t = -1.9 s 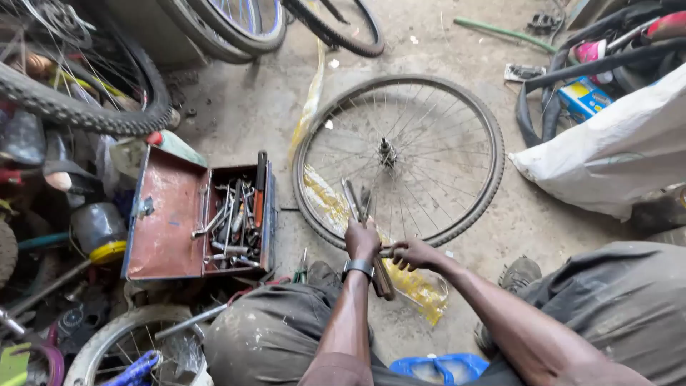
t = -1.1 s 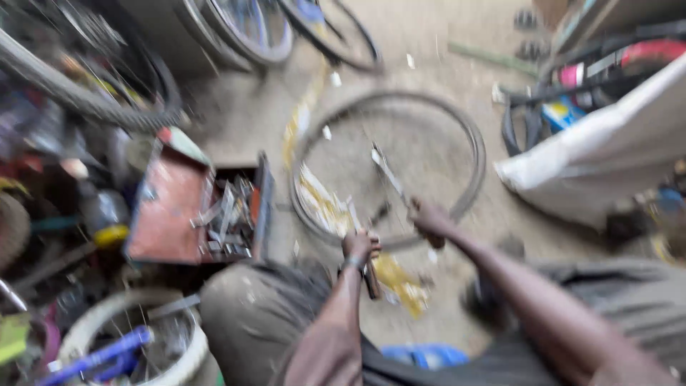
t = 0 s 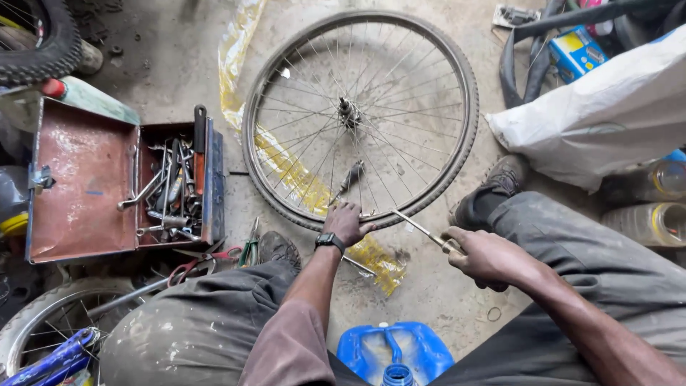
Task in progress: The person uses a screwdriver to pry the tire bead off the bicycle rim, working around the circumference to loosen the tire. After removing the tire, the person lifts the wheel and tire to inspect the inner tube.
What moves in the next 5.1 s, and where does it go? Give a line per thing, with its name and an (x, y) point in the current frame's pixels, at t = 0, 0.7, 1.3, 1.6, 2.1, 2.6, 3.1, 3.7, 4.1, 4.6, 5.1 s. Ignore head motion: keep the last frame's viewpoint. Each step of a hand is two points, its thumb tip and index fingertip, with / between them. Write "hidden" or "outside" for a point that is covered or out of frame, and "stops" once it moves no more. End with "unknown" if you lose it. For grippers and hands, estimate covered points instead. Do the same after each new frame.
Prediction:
long grey-handled screwdriver: (437, 240) (437, 251) (444, 246) (439, 232) (429, 242) (416, 179) (374, 127) (406, 165) (428, 237) (384, 175) (409, 165)
brown wooden-handled screwdriver: (356, 220) (363, 209) hidden hidden hidden hidden (347, 192) (353, 194) (355, 202) stops
left hand: (371, 226)/(358, 215) (385, 219)/(378, 206) (377, 217)/(377, 199) (379, 218)/(378, 199) (374, 218)/(376, 201) (362, 219)/(364, 202) (372, 217)/(368, 206) (380, 223)/(363, 209) (380, 226)/(362, 214) (374, 222)/(359, 207) (367, 222)/(361, 212)
right hand: (453, 258)/(453, 254) (455, 266)/(450, 267) (460, 259)/(452, 260) (450, 249)/(441, 235) (436, 260)/(430, 247) (414, 177)/(410, 164) (357, 97)/(369, 88) (402, 165)/(409, 158) (443, 260)/(433, 241) (379, 165)/(397, 169) (395, 121)/(410, 126)

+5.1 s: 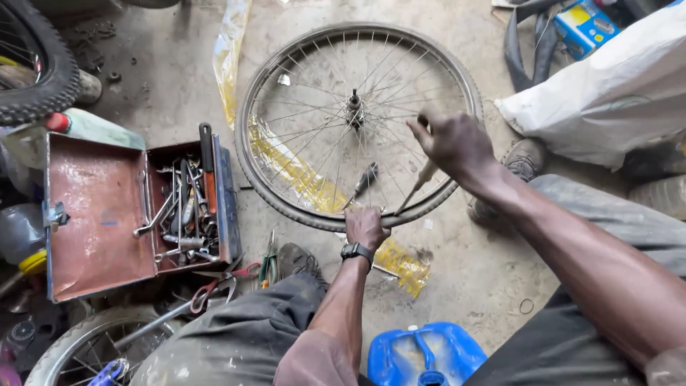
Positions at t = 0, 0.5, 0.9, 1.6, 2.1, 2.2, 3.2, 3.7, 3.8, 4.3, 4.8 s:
bicycle wheel with tire: (359, 127) (358, 112) (365, 121) (376, 132) (379, 121) (377, 119) (351, 124) (349, 115) (348, 115) (344, 125) (339, 121)
long grey-handled screwdriver: (427, 172) (395, 138) (408, 156) (376, 160) (370, 156) (369, 159) (352, 150) stops
brown wooden-handled screwdriver: (370, 212) (369, 196) (369, 196) (369, 196) (369, 196) (369, 196) (369, 196) (369, 196) (377, 204) (419, 160) (407, 140)
left hand: (384, 229)/(377, 220) (376, 229)/(375, 226) (377, 231)/(379, 230) (393, 201)/(377, 227) (380, 174)/(358, 181) (377, 173)/(358, 183) (358, 162)/(350, 181) (357, 162)/(352, 177) (360, 157)/(355, 174) (359, 158)/(351, 174) (360, 155)/(357, 172)
right hand: (409, 129)/(424, 132) (373, 94)/(383, 99) (395, 111)/(401, 116) (355, 103)/(364, 103) (349, 105)/(356, 108) (345, 103)/(355, 106) (450, 240)/(450, 243) (391, 232)/(388, 227) (400, 241)/(402, 241) (433, 211)/(430, 209) (413, 168)/(412, 166)

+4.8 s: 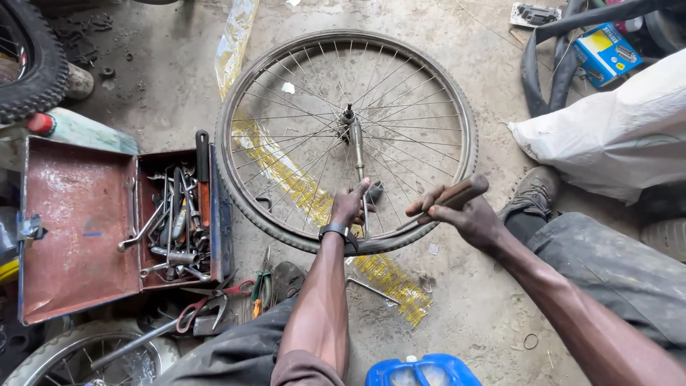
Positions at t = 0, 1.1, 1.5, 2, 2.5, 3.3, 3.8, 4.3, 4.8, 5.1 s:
bicycle wheel with tire: (346, 142) (345, 147) (347, 147) (351, 145) (352, 141) (353, 134) (357, 137) (356, 130) (345, 128) (339, 138)
long grey-handled screwdriver: (359, 169) (359, 172) (360, 172) (357, 177) (361, 171) (361, 173) (347, 173) (343, 169) (350, 167) (348, 172)
brown wooden-handled screwdriver: (437, 207) (439, 329) (444, 313) (422, 313) (442, 305) (449, 279) (415, 185) (368, 145) (377, 138) (340, 206)
left hand: (366, 180)/(361, 196) (365, 178)/(361, 196) (366, 179)/(364, 198) (360, 183)/(358, 202) (367, 179)/(363, 198) (374, 186)/(363, 201) (359, 181)/(363, 204) (350, 176)/(360, 198) (360, 176)/(362, 198) (357, 179)/(361, 200)
right hand: (427, 209)/(426, 207) (447, 326)/(426, 303) (441, 311)/(437, 274) (413, 312)/(413, 280) (431, 308)/(431, 278) (433, 272)/(421, 258) (400, 171)/(401, 188) (349, 107)/(355, 117) (381, 96)/(380, 106) (385, 251)/(381, 260)

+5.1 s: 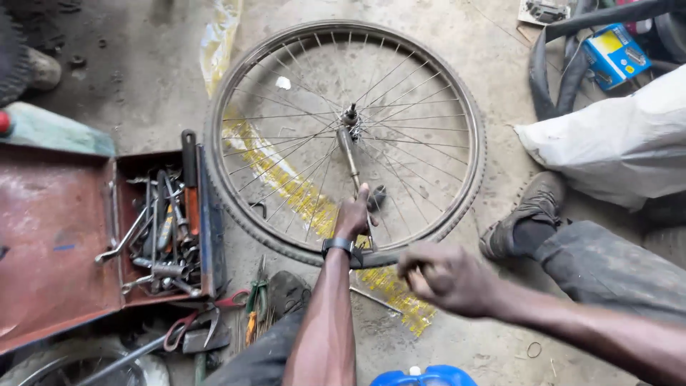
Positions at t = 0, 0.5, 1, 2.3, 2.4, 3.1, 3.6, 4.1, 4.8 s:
bicycle wheel with tire: (345, 143) (348, 143) (348, 136) (358, 142) (354, 146) (355, 133) (357, 150) (348, 144) (352, 144)
brown wooden-handled screwdriver: (413, 270) (422, 173) (432, 141) (502, 297) (495, 295) (486, 276) (473, 309) (467, 254) (433, 181)
right hand: (411, 276)/(406, 283) (411, 131)/(411, 133) (436, 96)/(432, 89) (519, 323)/(515, 304) (503, 307)/(500, 300) (499, 295)/(498, 284) (480, 337)/(482, 310) (460, 263)/(458, 258) (399, 104)/(417, 118)

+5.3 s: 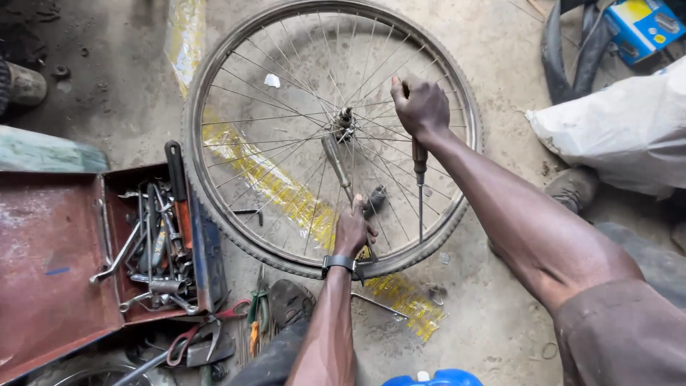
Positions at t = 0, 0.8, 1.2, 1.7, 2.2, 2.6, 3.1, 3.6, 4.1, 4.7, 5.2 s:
bicycle wheel with tire: (333, 135) (338, 157) (338, 163) (336, 151) (337, 144) (343, 138) (343, 141) (344, 146) (343, 142) (341, 149) (345, 158)
long grey-handled screwdriver: (346, 188) (348, 193) (361, 194) (374, 188) (369, 189) (370, 189) (368, 188) (373, 183) (375, 177) (381, 182) (396, 178)
brown wooden-handled screwdriver: (420, 172) (489, 359) (470, 355) (454, 344) (436, 345) (440, 337) (461, 324) (469, 316) (406, 170) (383, 183) (424, 179)
left hand: (359, 196)/(367, 212) (356, 197)/(368, 214) (372, 199)/(388, 213) (385, 194)/(398, 207) (378, 191)/(394, 205) (379, 192)/(397, 204) (381, 190)/(395, 204) (382, 185)/(400, 202) (384, 183)/(397, 198) (392, 179)/(407, 191) (426, 173)/(431, 190)
right hand: (396, 80)/(405, 101) outside/(505, 383) (477, 383)/(475, 349) (455, 364)/(460, 336) (435, 360)/(441, 331) (440, 345)/(441, 320) (451, 338)/(458, 331) (472, 331)/(472, 306) (390, 137)/(403, 109) (348, 155)/(354, 139) (380, 141)/(392, 131)

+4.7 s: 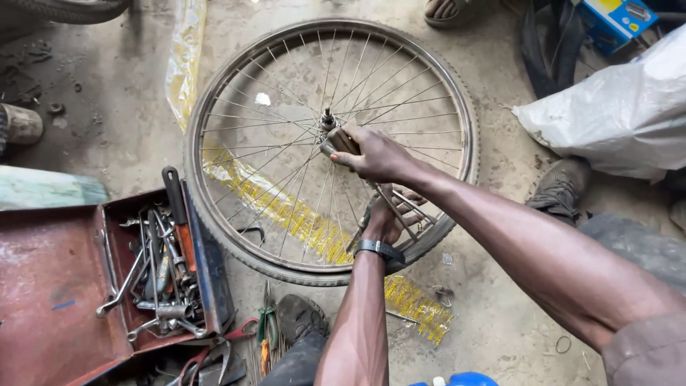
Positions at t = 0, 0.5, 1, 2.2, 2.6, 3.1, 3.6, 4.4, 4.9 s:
bicycle wheel with tire: (331, 151) (336, 160) (330, 142) (348, 132) (338, 139) (348, 143) (343, 125) (342, 138) (338, 143)
long grey-handled screwdriver: (373, 180) (387, 175) (395, 154) (396, 145) (385, 152) (381, 161) (370, 157) (344, 188) (338, 194)
brown wooden-handled screwdriver: (372, 179) (411, 172) (480, 173) (494, 290) (485, 278) (478, 236) (397, 159) (380, 187) (369, 192)
left hand: (383, 176)/(400, 187) (414, 167)/(422, 184) (410, 155)/(424, 177) (412, 148)/(420, 162) (407, 148)/(433, 170) (398, 156)/(419, 177) (389, 160)/(414, 179) (362, 195)/(382, 213) (352, 199)/(379, 217)
right hand: (335, 154)/(340, 139) (366, 139)/(377, 129) (466, 187)/(471, 178) (501, 330)/(505, 298) (497, 307)/(502, 287) (474, 226)/(478, 238) (373, 109)/(386, 110) (372, 151)/(392, 149) (357, 155)/(370, 147)

